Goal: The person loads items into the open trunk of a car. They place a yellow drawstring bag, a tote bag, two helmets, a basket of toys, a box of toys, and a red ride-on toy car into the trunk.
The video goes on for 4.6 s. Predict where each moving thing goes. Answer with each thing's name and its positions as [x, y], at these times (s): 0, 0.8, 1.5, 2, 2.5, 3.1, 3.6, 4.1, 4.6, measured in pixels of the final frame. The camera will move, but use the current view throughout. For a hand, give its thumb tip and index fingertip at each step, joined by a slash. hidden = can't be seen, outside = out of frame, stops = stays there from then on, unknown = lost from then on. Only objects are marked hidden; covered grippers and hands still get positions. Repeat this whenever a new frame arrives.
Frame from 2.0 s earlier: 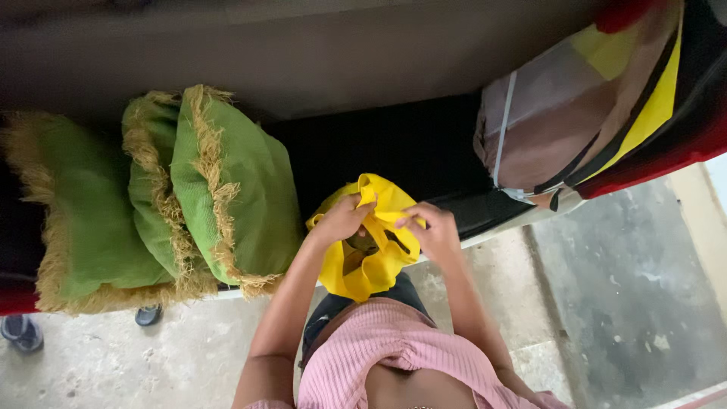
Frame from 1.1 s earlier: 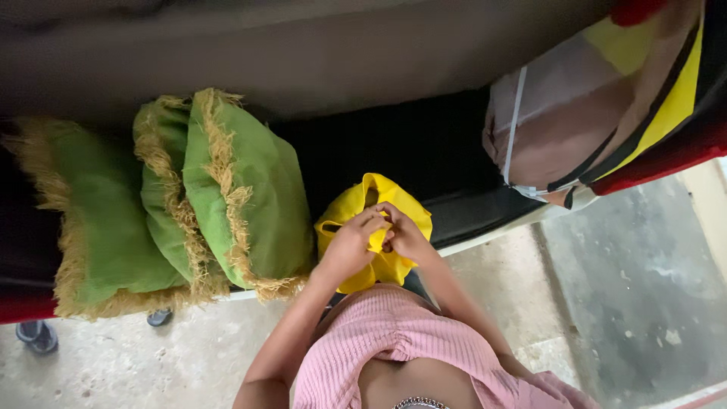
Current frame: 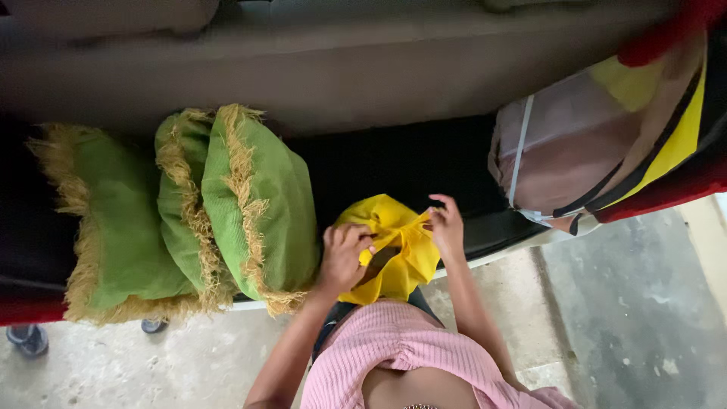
left hand: [365, 261]/[371, 248] [350, 264]/[353, 247] [374, 240]/[381, 240] [413, 243]/[412, 230] [403, 221]/[399, 229] [395, 243]/[399, 229] [389, 245]/[398, 236] [388, 251]/[396, 232] [376, 260]/[379, 243]
right hand: [431, 213]/[432, 201] [444, 218]/[453, 200] [446, 218]/[450, 205] [404, 237]/[405, 226] [413, 229]/[415, 224] [397, 239]/[400, 226] [393, 246]/[395, 241] [397, 226]/[399, 226] [412, 215]/[416, 213]

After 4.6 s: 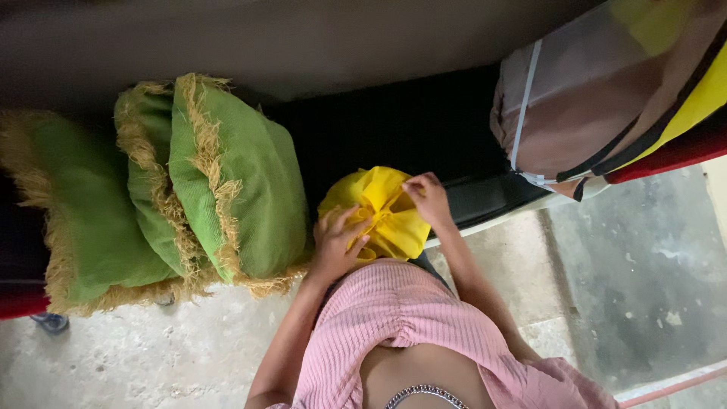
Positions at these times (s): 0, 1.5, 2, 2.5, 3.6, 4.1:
yellow drawstring bag: [376, 214] [376, 197] [460, 120] [472, 112] [483, 115] [483, 115]
left hand: [365, 238]/[367, 221] [326, 223]/[345, 225] [405, 134]/[414, 141] [457, 139]/[460, 124] [384, 169]/[369, 162] [291, 310]/[276, 290]
right hand: [404, 186]/[409, 183] [406, 180]/[412, 170] [501, 99]/[512, 89] [492, 112]/[514, 95] [440, 135]/[462, 99] [318, 270]/[301, 241]

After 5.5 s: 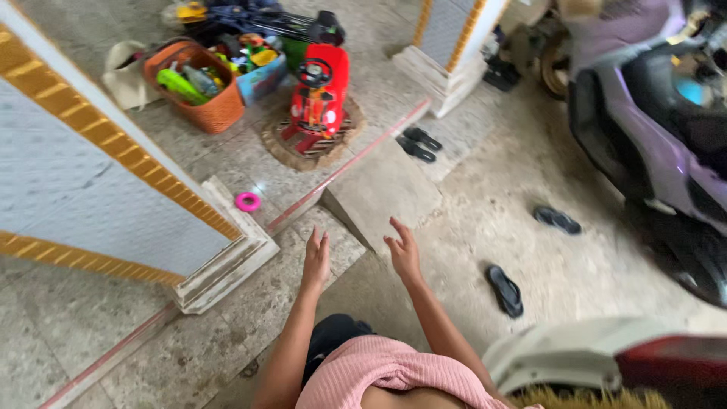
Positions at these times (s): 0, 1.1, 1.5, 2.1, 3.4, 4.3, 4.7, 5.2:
cream canvas tote bag: [128, 75] [128, 75] [128, 75] [128, 75] [117, 59] [102, 114] [91, 99] [113, 66]
left hand: [325, 236]/[315, 226] [234, 108]/[230, 112] [218, 76]/[215, 80] [176, 63]/[180, 74] [110, 101]/[115, 102] [90, 137]/[93, 137] [102, 124]/[103, 124] [110, 80]/[113, 84]
right hand: [389, 236]/[392, 219] [256, 113]/[251, 107] [241, 67]/[235, 67] [208, 45]/[204, 48] [155, 40]/[158, 57] [132, 109]/[140, 120] [118, 82]/[114, 81] [119, 68]/[118, 74]

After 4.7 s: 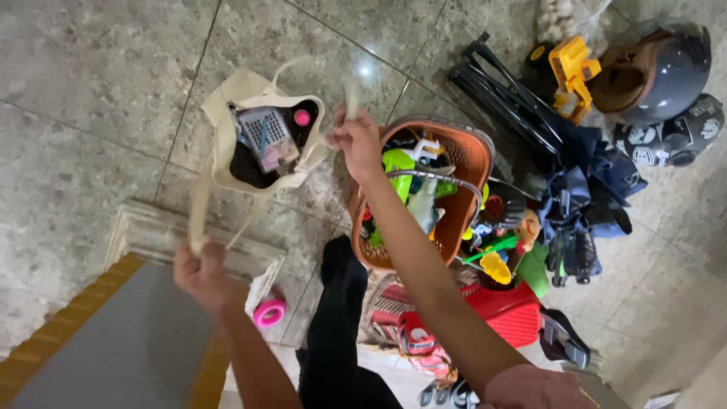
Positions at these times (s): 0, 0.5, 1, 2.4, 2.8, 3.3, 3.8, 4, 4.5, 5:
cream canvas tote bag: [265, 136] [312, 332] outside outside outside outside outside outside outside outside
left hand: [207, 240]/[209, 240] [262, 370]/[263, 355] outside outside outside outside outside outside outside outside
right hand: [342, 128]/[341, 121] [309, 347]/[303, 325] outside outside outside outside outside outside outside outside

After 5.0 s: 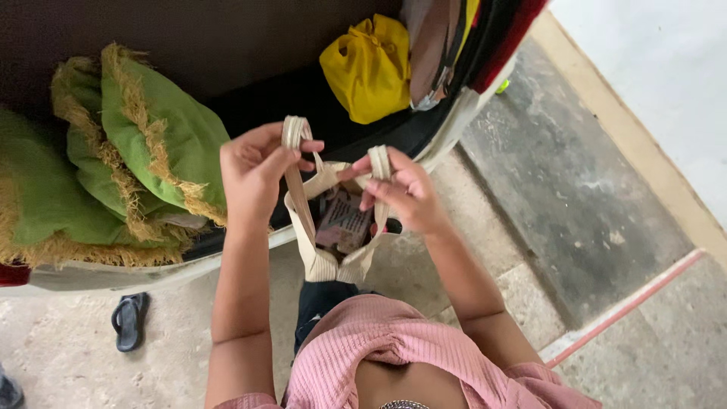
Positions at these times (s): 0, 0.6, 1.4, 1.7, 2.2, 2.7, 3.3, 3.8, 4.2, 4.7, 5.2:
cream canvas tote bag: [337, 222] [301, 93] [288, 76] [296, 100] [301, 116] [311, 129] stops
left hand: [292, 148]/[303, 127] [227, 4]/[238, 10] [203, 67]/[202, 58] [211, 63]/[199, 51] [214, 70]/[172, 45] [290, 75]/[286, 78] [293, 93]/[295, 102] [294, 98]/[289, 106] [295, 103]/[290, 108] [302, 104]/[298, 110] [301, 92]/[297, 105]
right hand: [373, 181]/[361, 169] [389, 36]/[379, 32] [370, 21]/[385, 7] [299, 76]/[297, 70] [302, 89]/[304, 89] [299, 87]/[300, 87] [304, 90]/[302, 86] [304, 92]/[306, 91] [307, 90]/[307, 90] [309, 88]/[303, 81] [306, 88]/[304, 82]

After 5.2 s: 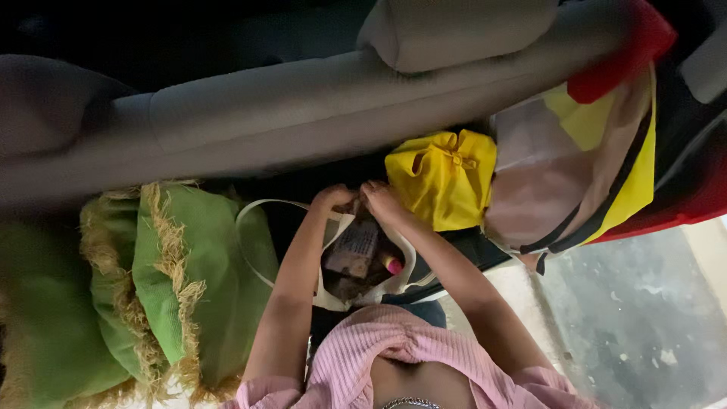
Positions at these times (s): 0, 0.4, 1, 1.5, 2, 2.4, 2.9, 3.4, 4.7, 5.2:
cream canvas tote bag: [361, 256] [362, 257] [362, 255] [358, 247] [356, 251] [358, 246] [364, 244] [356, 248] [387, 288] [390, 247]
left hand: [357, 193]/[351, 207] [360, 192]/[361, 203] [357, 183]/[351, 193] [350, 175]/[344, 191] [362, 238]/[344, 233] [352, 213]/[340, 226] [346, 221]/[341, 240] [307, 253]/[300, 247] [311, 233]/[302, 224] [344, 237]/[360, 235]
right hand: [365, 198]/[365, 191] [367, 204]/[366, 197] [366, 214]/[359, 207] [371, 268]/[366, 266] [372, 270]/[373, 265] [376, 303]/[370, 297] [373, 319]/[366, 307] [383, 337]/[381, 324] [374, 275]/[371, 247] [425, 263]/[433, 241]

